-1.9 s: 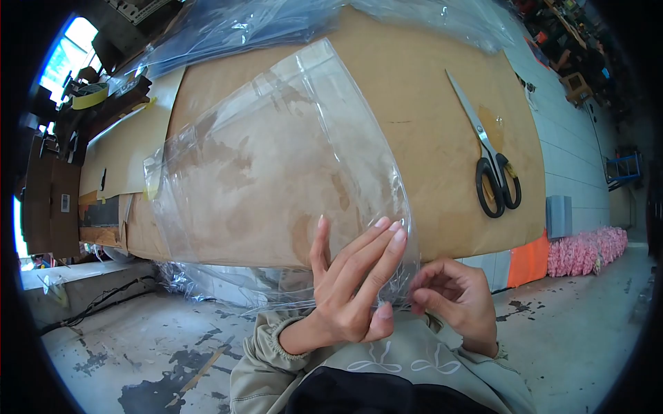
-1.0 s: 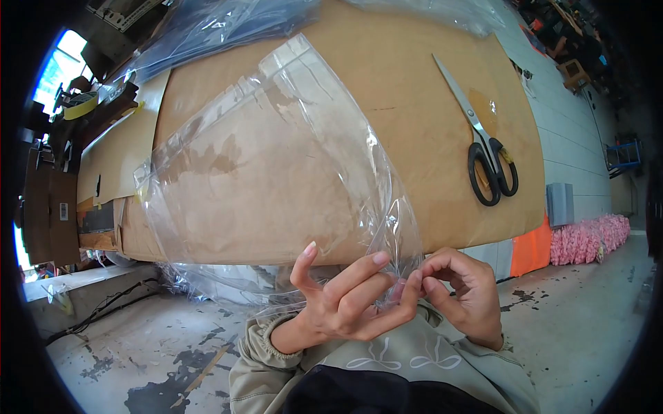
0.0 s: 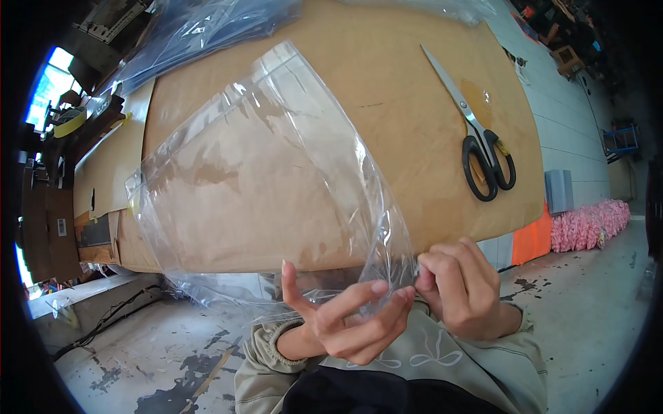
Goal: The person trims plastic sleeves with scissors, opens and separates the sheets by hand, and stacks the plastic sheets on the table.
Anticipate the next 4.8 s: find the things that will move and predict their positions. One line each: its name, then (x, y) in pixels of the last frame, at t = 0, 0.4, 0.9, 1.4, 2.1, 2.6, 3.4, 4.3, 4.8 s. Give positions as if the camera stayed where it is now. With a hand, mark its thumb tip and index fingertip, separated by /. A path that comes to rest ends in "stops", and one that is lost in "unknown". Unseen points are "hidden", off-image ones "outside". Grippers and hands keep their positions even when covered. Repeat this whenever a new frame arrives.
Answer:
clear plastic sleeve: (271, 191) (292, 183) (272, 202) (272, 209) (310, 182) (302, 185) (290, 230) (401, 201) (440, 155)
thin clear plastic strip: (415, 277) (464, 159) hidden hidden hidden hidden hidden hidden hidden
left hand: (393, 298)/(399, 303) (388, 324)/(394, 327) (377, 342)/(383, 347) (378, 342)/(387, 346) (469, 305)/(475, 290) (279, 296)/(280, 249) (345, 331)/(364, 326) (398, 367)/(415, 348) (479, 323)/(482, 271)
right hand: (431, 273)/(430, 260) (493, 121)/(499, 123) (564, 61)/(568, 57) (395, 188)/(392, 182) (495, 126)/(490, 87) (405, 157)/(425, 99) (419, 115)/(422, 94) (517, 286)/(509, 260) (497, 269)/(495, 280)

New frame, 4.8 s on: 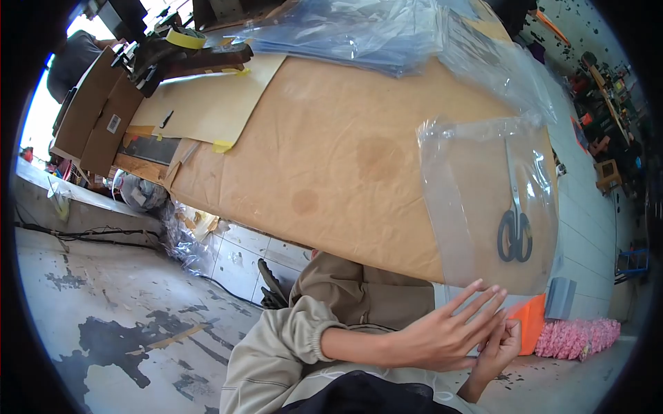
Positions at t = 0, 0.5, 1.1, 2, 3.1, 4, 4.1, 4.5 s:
clear plastic sleeve: (487, 217) (483, 209) (483, 222) (479, 221) (477, 198) (466, 189) stops
left hand: (480, 352)/(494, 308) (481, 332)/(493, 310) (488, 386)/(511, 361) (412, 142)/(417, 131) (438, 195)/(454, 146) (443, 243)/(466, 211) (443, 245)/(466, 212) (438, 257)/(471, 227)
right hand: (500, 320)/(495, 329) (478, 327)/(482, 300) (425, 133)/(432, 106) (415, 153)/(408, 118) (436, 267)/(410, 223) (463, 123)/(457, 91) (460, 122)/(453, 93) (440, 155)/(412, 114)

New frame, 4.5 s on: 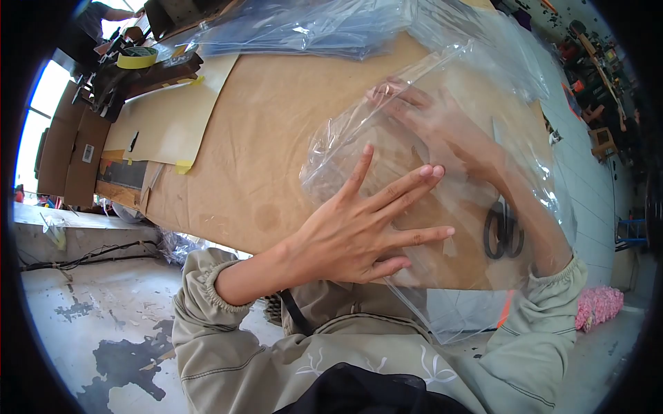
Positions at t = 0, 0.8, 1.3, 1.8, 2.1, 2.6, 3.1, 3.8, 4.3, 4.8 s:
clear plastic sleeve: (445, 191) (433, 195) (428, 199) (427, 194) (426, 195) (430, 197) (435, 193) (431, 191) (430, 192) (428, 200)
left hand: (414, 265)/(450, 230) (302, 189)/(281, 168) (284, 161)/(255, 123) (353, 203)/(286, 129) (293, 148)/(265, 105) (302, 152)/(284, 113) (282, 132)/(296, 123) (302, 110)/(286, 110) (297, 151)/(302, 100) (293, 151)/(312, 119)
right hand: (416, 144)/(377, 102) (366, 155)/(337, 135) (348, 174)/(304, 129) (313, 155)/(301, 111) (315, 141)/(309, 96) (313, 151)/(295, 106) (310, 159)/(300, 111) (321, 185)/(312, 132) (332, 186)/(307, 139) (361, 265)/(335, 210)

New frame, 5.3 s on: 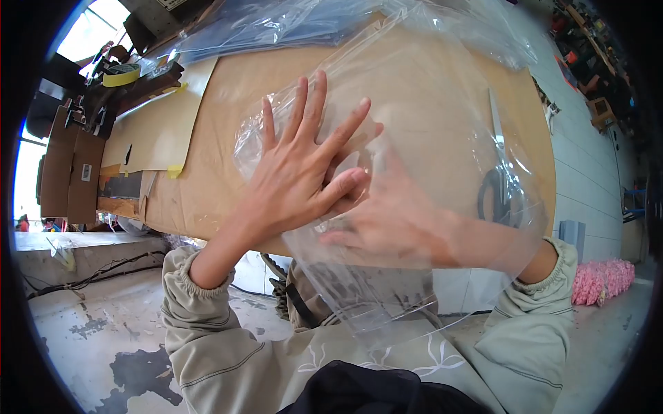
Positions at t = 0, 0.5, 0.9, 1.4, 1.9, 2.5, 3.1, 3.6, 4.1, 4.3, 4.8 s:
clear plastic sleeve: (404, 171) (386, 171) (366, 174) (374, 153) (370, 192) (406, 213) (406, 202) (366, 216) (345, 236) (334, 249) (286, 201)
left hand: (364, 177)/(364, 107) (366, 180)/(365, 112) (334, 163)/(343, 118) (488, 201)/(493, 188) (475, 216)/(472, 203) (491, 298)/(501, 284) (485, 312)/(486, 315) (473, 315)/(468, 310) (382, 111)/(386, 103) (368, 122)/(372, 117) (296, 104)/(333, 69)
right hand: (329, 239)/(328, 201) (399, 249)/(397, 184) (557, 120)/(536, 117) (509, 302)/(503, 291) (440, 321)/(441, 295) (479, 277)/(491, 239) (477, 203)/(559, 175) (325, 221)/(365, 128) (318, 232)/(306, 183) (393, 301)/(351, 277) (513, 287)/(492, 192)

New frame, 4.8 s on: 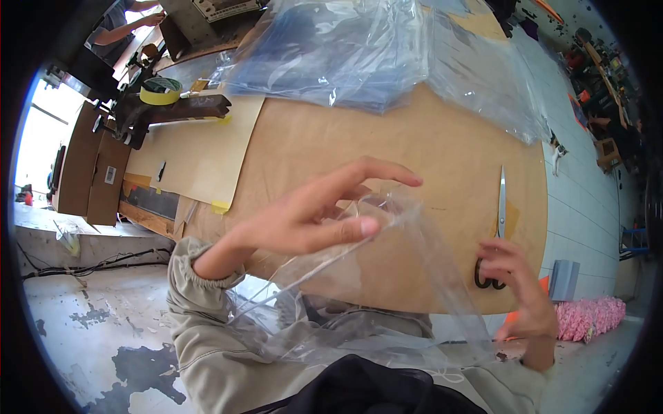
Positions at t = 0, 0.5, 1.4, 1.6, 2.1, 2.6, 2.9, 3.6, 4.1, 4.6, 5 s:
clear plastic sleeve: (363, 290) (332, 266) (310, 271) (313, 268) (311, 274) (310, 259) (305, 257) (305, 241) (324, 238) (336, 221) (329, 220)
left hand: (380, 234)/(396, 183) (310, 281)/(326, 237) (300, 228)/(296, 216) (298, 226)/(279, 231) (299, 234)/(267, 251) (272, 273)/(260, 247) (261, 252)/(242, 229) (277, 221)/(274, 196) (312, 221)/(307, 172) (305, 187)/(306, 175) (297, 174)/(299, 162)
right hand: (485, 338)/(484, 274) (407, 317)/(408, 299) (388, 317)/(396, 298) (391, 313)/(402, 296) (388, 312)/(396, 295) (380, 305)/(395, 291) (381, 296)/(398, 281) (382, 271)/(400, 261) (357, 196)/(358, 181) (338, 168)/(331, 155) (340, 176)/(320, 155)

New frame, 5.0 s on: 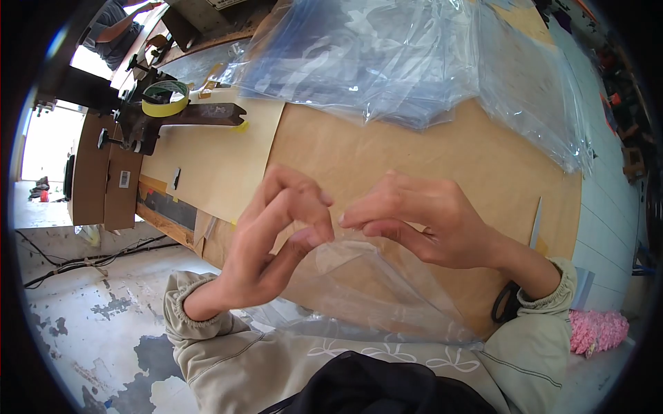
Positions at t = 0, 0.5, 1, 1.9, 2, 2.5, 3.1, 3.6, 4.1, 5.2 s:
clear plastic sleeve: (357, 295) (350, 276) (349, 273) (339, 250) (338, 246) (349, 257) (329, 271) (325, 285) (344, 290) (322, 274)
left hand: (324, 235)/(326, 228) (318, 204)/(323, 195) (320, 212)/(306, 195) (330, 167)/(310, 155) (342, 154)/(320, 147) (335, 201)/(361, 147) (364, 244)/(377, 199) (302, 333)/(313, 319) (330, 335)/(329, 340) (313, 240)/(295, 193)
right hand: (372, 234)/(351, 219) (392, 231)/(367, 213) (401, 250)/(369, 236) (390, 247)/(396, 244) (392, 231)/(398, 232) (406, 216)/(416, 211) (398, 300)/(396, 238) (394, 285)/(394, 228) (259, 293)/(229, 264) (329, 218)/(319, 157)

